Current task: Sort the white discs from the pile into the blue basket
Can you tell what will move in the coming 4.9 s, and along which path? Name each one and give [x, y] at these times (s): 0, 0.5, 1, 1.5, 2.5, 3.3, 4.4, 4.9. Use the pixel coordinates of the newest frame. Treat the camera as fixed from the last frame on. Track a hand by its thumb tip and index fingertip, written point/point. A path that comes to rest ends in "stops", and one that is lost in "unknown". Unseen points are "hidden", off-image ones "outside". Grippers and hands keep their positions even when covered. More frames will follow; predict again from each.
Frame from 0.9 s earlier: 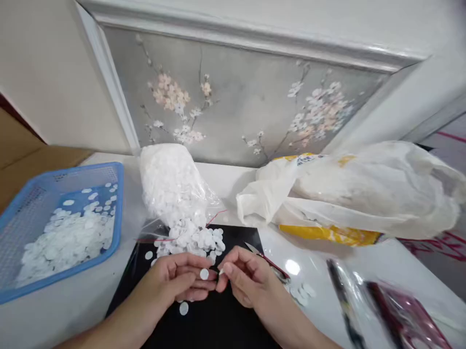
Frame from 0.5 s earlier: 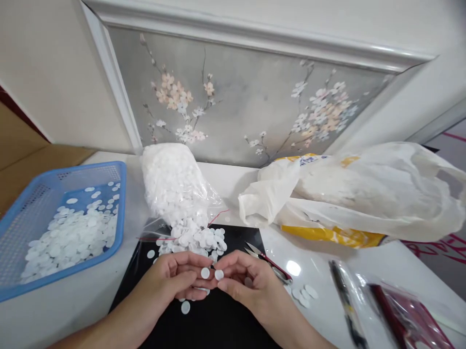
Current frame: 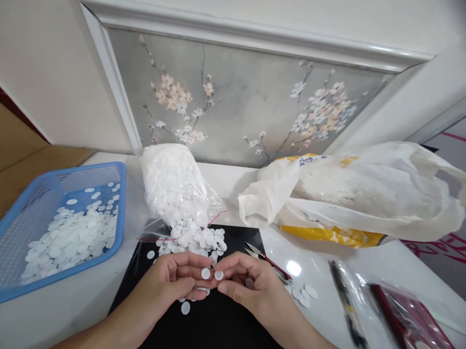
small white disc: [219, 275] [223, 274] [222, 278] [223, 286] hidden hidden hidden hidden
small white disc: hidden hidden hidden hidden [219, 259] [221, 277] [223, 272] [226, 269]
small white disc: hidden hidden hidden hidden hidden [194, 257] [203, 268] [206, 268]
left hand: [206, 278]/[214, 267] [212, 267]/[214, 273] [210, 264]/[211, 287] [216, 283]/[209, 311] [194, 263]/[209, 269] [188, 262]/[188, 272] [209, 262]/[212, 265] [210, 262]/[210, 265]
right hand: [215, 283]/[216, 273] [222, 263]/[227, 276] [224, 260]/[217, 275] [203, 291]/[216, 291] [222, 268]/[218, 276] [218, 265]/[221, 280] [220, 262]/[220, 280] [224, 255]/[223, 281]

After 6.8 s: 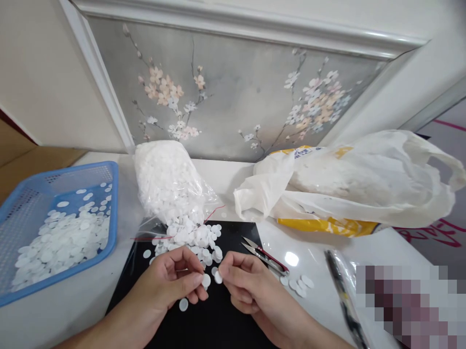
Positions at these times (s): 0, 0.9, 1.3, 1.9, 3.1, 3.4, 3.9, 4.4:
small white disc: [218, 277] [209, 283] [212, 279] [218, 266] [215, 273] [213, 277] [211, 277] [214, 292]
small white disc: [206, 280] [204, 286] [197, 283] [202, 270] [203, 285] [202, 289] hidden hidden
left hand: [205, 275]/[200, 275] [208, 275]/[200, 279] [209, 270]/[207, 275] [205, 266]/[212, 254] [208, 284]/[214, 262] [220, 288]/[224, 272] [215, 277]/[225, 305] [220, 286]/[224, 307]
right hand: [217, 269]/[229, 278] [215, 285]/[205, 283] [208, 278]/[212, 287] [217, 262]/[223, 274] [227, 271]/[223, 282] [224, 279]/[220, 292] [213, 284]/[217, 292] [221, 263]/[216, 277]

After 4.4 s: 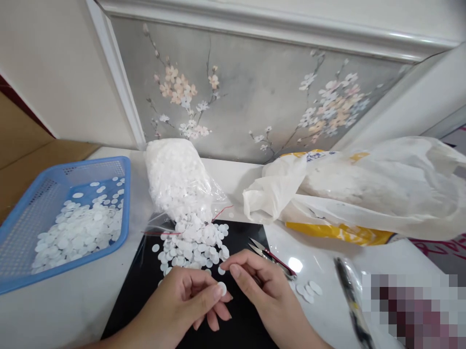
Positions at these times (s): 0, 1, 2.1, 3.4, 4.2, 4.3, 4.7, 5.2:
red-handled thread snips: [272, 258] [270, 253] [228, 281] [234, 276] [242, 260] [243, 258] [247, 251] [247, 251]
small white disc: [222, 288] [217, 289] [207, 272] [208, 275] [188, 252] hidden hidden hidden
small white disc: hidden hidden hidden hidden [224, 253] [222, 255] [215, 274] [220, 272]
left hand: [229, 282]/[232, 303] [227, 287]/[222, 307] [216, 268]/[213, 292] [216, 269]/[210, 296] [185, 227]/[188, 252] [194, 236]/[196, 253] [215, 266]/[218, 266] [215, 261]/[216, 275]
right hand: [231, 260]/[224, 273] [262, 253]/[269, 250] [227, 289]/[222, 288] [232, 277]/[230, 279] [228, 254]/[224, 246] [229, 254]/[221, 252] [220, 275]/[217, 287] [219, 268]/[229, 277]

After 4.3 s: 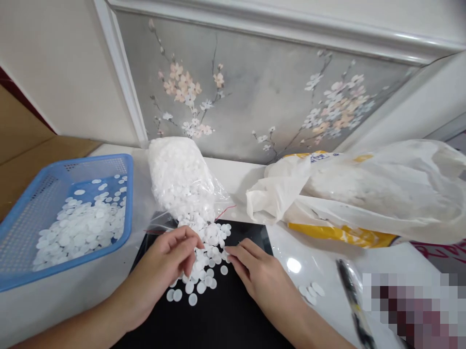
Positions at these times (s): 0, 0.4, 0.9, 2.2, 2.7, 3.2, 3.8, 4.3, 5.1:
small white disc: hidden hidden [208, 273] [217, 276] [217, 276] [217, 278] hidden hidden hidden
small white disc: [225, 255] [218, 274] [223, 272] [227, 268] [248, 261] hidden hidden hidden hidden
small white disc: hidden hidden hidden hidden hidden hidden hidden [199, 261] [213, 263]
left hand: [198, 235]/[200, 252] [218, 266]/[221, 266] [218, 261]/[219, 275] [212, 260]/[221, 269] [216, 264]/[221, 269] [219, 273]/[223, 279] [201, 241]/[191, 267] [193, 265]/[186, 274] [225, 266]/[205, 284]
right hand: [232, 254]/[224, 252] [223, 275]/[220, 287] [223, 268]/[232, 277] [226, 268]/[221, 267] [245, 265]/[250, 264] [248, 262]/[248, 273] [233, 267]/[230, 267] [230, 261]/[233, 277] [225, 268]/[219, 266]

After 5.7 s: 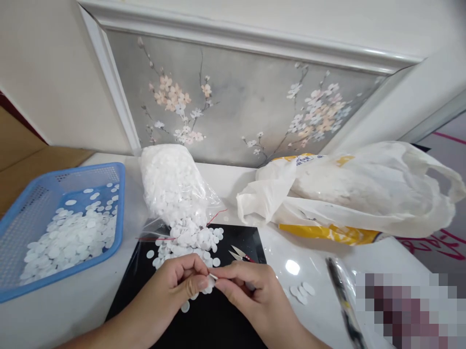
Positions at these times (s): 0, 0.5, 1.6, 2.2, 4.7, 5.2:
small white disc: [213, 276] [226, 269] hidden hidden hidden hidden
right hand: [213, 279]/[205, 277] [223, 264]/[228, 273] [219, 267]/[208, 264] [226, 260]/[221, 267] [225, 259]/[217, 262] [224, 266]/[217, 270]

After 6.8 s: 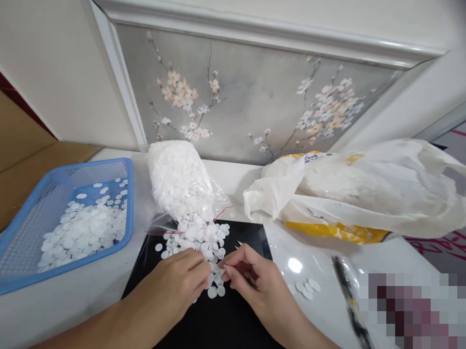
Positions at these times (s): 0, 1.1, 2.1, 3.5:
small white disc: hidden [210, 274] [208, 266] [210, 265]
small white disc: [222, 269] [219, 278] [222, 268] [241, 249]
left hand: [198, 275]/[201, 288] [202, 268]/[225, 245] [211, 258]/[217, 260] [217, 257]/[213, 261]
right hand: [226, 265]/[230, 274] [217, 280]/[218, 277] [219, 273]/[221, 268] [241, 249]/[246, 259]

